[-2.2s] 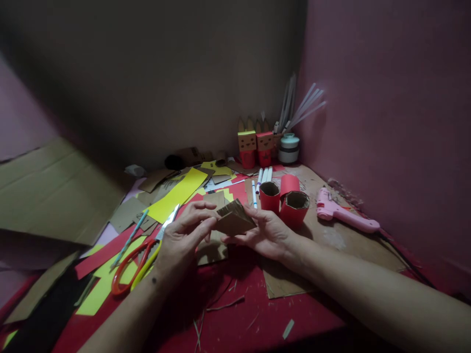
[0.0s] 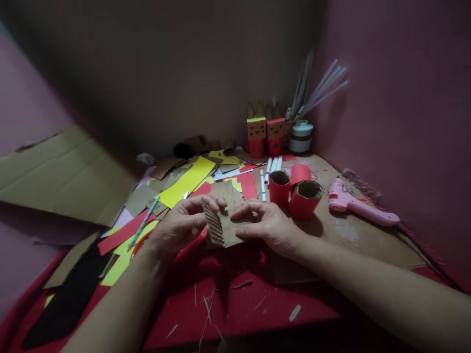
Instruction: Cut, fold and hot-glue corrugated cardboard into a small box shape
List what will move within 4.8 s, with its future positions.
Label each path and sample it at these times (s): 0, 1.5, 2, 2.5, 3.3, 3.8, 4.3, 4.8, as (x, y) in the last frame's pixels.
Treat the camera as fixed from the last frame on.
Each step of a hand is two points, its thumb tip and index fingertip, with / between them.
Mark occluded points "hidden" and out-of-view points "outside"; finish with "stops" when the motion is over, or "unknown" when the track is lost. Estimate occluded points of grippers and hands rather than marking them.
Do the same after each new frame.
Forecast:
small brown corrugated cardboard squares: (223, 225) (234, 223) (234, 215) (236, 212) (236, 212) (235, 213) stops
left hand: (217, 219)/(216, 210) (231, 210)/(228, 223) (223, 213)/(226, 221) (220, 218)/(223, 224) (219, 219)/(223, 223) (222, 216)/(223, 222) (229, 216)/(227, 223) (231, 214)/(231, 217)
right hand: (233, 233)/(234, 219) (238, 230)/(225, 223) (241, 220)/(230, 211) (241, 215)/(235, 218) (246, 218)/(232, 218) (245, 222)/(234, 222) (242, 206)/(224, 210) (243, 205)/(225, 208)

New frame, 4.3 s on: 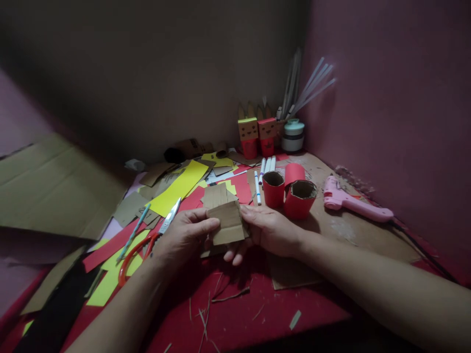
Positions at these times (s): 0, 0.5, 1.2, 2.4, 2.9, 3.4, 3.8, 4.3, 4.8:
small brown corrugated cardboard squares: (226, 224) (227, 221) (227, 223) (223, 221) (222, 229) (222, 234) (220, 227) (231, 224) (234, 220)
left hand: (222, 222)/(220, 229) (224, 220)/(225, 223) (227, 223)/(223, 209) (218, 216)/(220, 205) (208, 217)/(205, 217) (205, 223)/(199, 225) (217, 220)/(218, 217) (231, 227)/(226, 213) (233, 230)/(228, 214)
right hand: (236, 211)/(216, 216) (237, 209)/(217, 213) (236, 207)/(224, 213) (237, 220)/(226, 198) (229, 245)/(218, 201) (231, 253)/(225, 214) (239, 223)/(226, 209) (233, 216)/(224, 221) (239, 210)/(235, 221)

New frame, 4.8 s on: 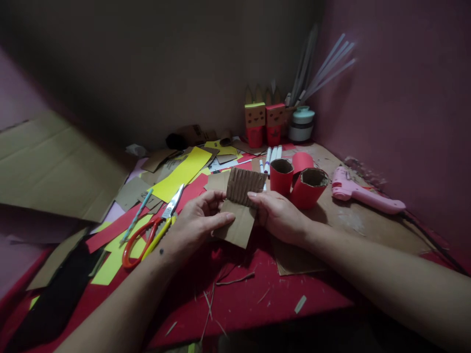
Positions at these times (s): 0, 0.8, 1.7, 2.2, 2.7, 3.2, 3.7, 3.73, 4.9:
small brown corrugated cardboard squares: (241, 206) (236, 214) (236, 219) (239, 223) (238, 229) (242, 233) (241, 227) (242, 227) (246, 229)
left hand: (239, 216)/(234, 199) (235, 207)/(228, 199) (235, 211)/(230, 207) (229, 213)/(228, 207) (230, 202)/(232, 207) (239, 210)/(234, 220) (229, 209)/(224, 224) (228, 209)/(224, 224) (236, 212)/(229, 222)
right hand: (246, 195)/(241, 207) (238, 207)/(243, 203) (244, 211)/(240, 206) (245, 212)/(243, 206) (252, 211)/(243, 212) (257, 216)/(243, 220) (251, 208)/(244, 205) (250, 204)/(245, 207) (237, 206)/(242, 216)

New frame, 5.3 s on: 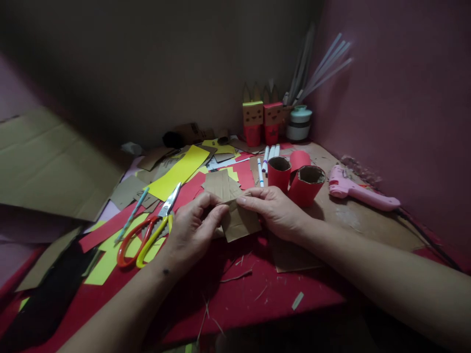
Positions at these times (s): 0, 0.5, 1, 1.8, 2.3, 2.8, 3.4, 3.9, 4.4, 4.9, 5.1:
small brown corrugated cardboard squares: (240, 220) (242, 227) (239, 219) (241, 223) (242, 227) (240, 226) (245, 214) (241, 201) (234, 200) (237, 209) (238, 209)
left hand: (226, 207)/(223, 216) (233, 213)/(232, 220) (225, 207)/(221, 216) (235, 213)/(231, 223) (238, 216)/(231, 221) (235, 208)/(234, 215) (235, 206)/(229, 213) (233, 208)/(243, 200) (232, 203)/(235, 191) (235, 206)/(232, 206) (231, 206)/(230, 206)
right hand: (236, 200)/(238, 209) (231, 209)/(235, 213) (238, 196)/(241, 206) (235, 204)/(239, 213) (235, 208)/(238, 216) (235, 205)/(239, 214) (241, 203)/(238, 196) (245, 192)/(233, 204) (239, 197)/(229, 187) (238, 203)/(229, 199) (243, 191)/(232, 199)

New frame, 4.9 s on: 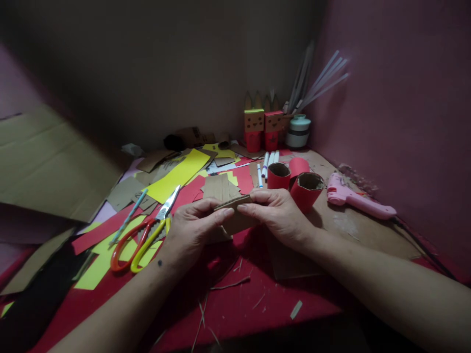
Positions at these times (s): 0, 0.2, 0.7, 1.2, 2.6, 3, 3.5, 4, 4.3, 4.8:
small brown corrugated cardboard squares: (237, 213) (238, 214) (245, 239) (243, 203) (236, 216) (236, 219) (236, 232) (236, 224) stops
scissors with red and yellow handles: (156, 222) (156, 222) (156, 222) (156, 222) (156, 222) (156, 222) (158, 236) (160, 256) (162, 274) (173, 270)
left hand: (235, 210)/(232, 210) (231, 210)/(230, 210) (235, 228)/(238, 229) (233, 223)/(232, 187) (234, 221)/(234, 230) (208, 217)/(220, 225) unknown
right hand: (238, 207)/(229, 203) (244, 196)/(232, 203) (244, 239)/(232, 237) (242, 200)/(240, 191) (235, 218)/(232, 216) (233, 220)/(232, 219) (229, 221)/(236, 226) (234, 218)/(235, 219) (233, 221)/(234, 220) (232, 225)/(232, 225)

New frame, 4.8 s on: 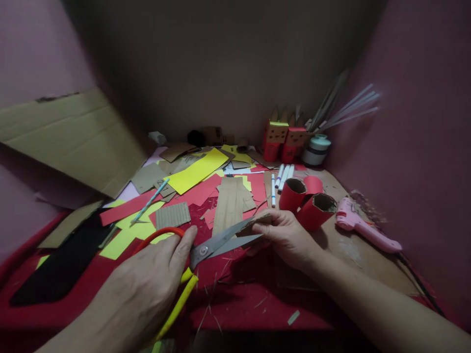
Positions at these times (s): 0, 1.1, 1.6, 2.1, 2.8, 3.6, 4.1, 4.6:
small brown corrugated cardboard squares: (254, 227) (254, 231) (253, 233) (251, 237) (250, 240) (248, 240) (249, 234) (250, 234)
scissors with red and yellow handles: (194, 257) (195, 259) (194, 256) (196, 257) (192, 247) (189, 236) (189, 247) (190, 259)
left hand: (180, 265)/(194, 236) (167, 274)/(195, 245) (167, 273)/(192, 247) (170, 271)/(192, 246) unknown
right hand: (251, 228)/(249, 228) (246, 232)/(247, 231) (246, 230)/(244, 228) (247, 234)/(241, 235) (247, 236)/(237, 235) (248, 234)/(244, 237) (252, 230)/(244, 233) (250, 231)/(239, 229)

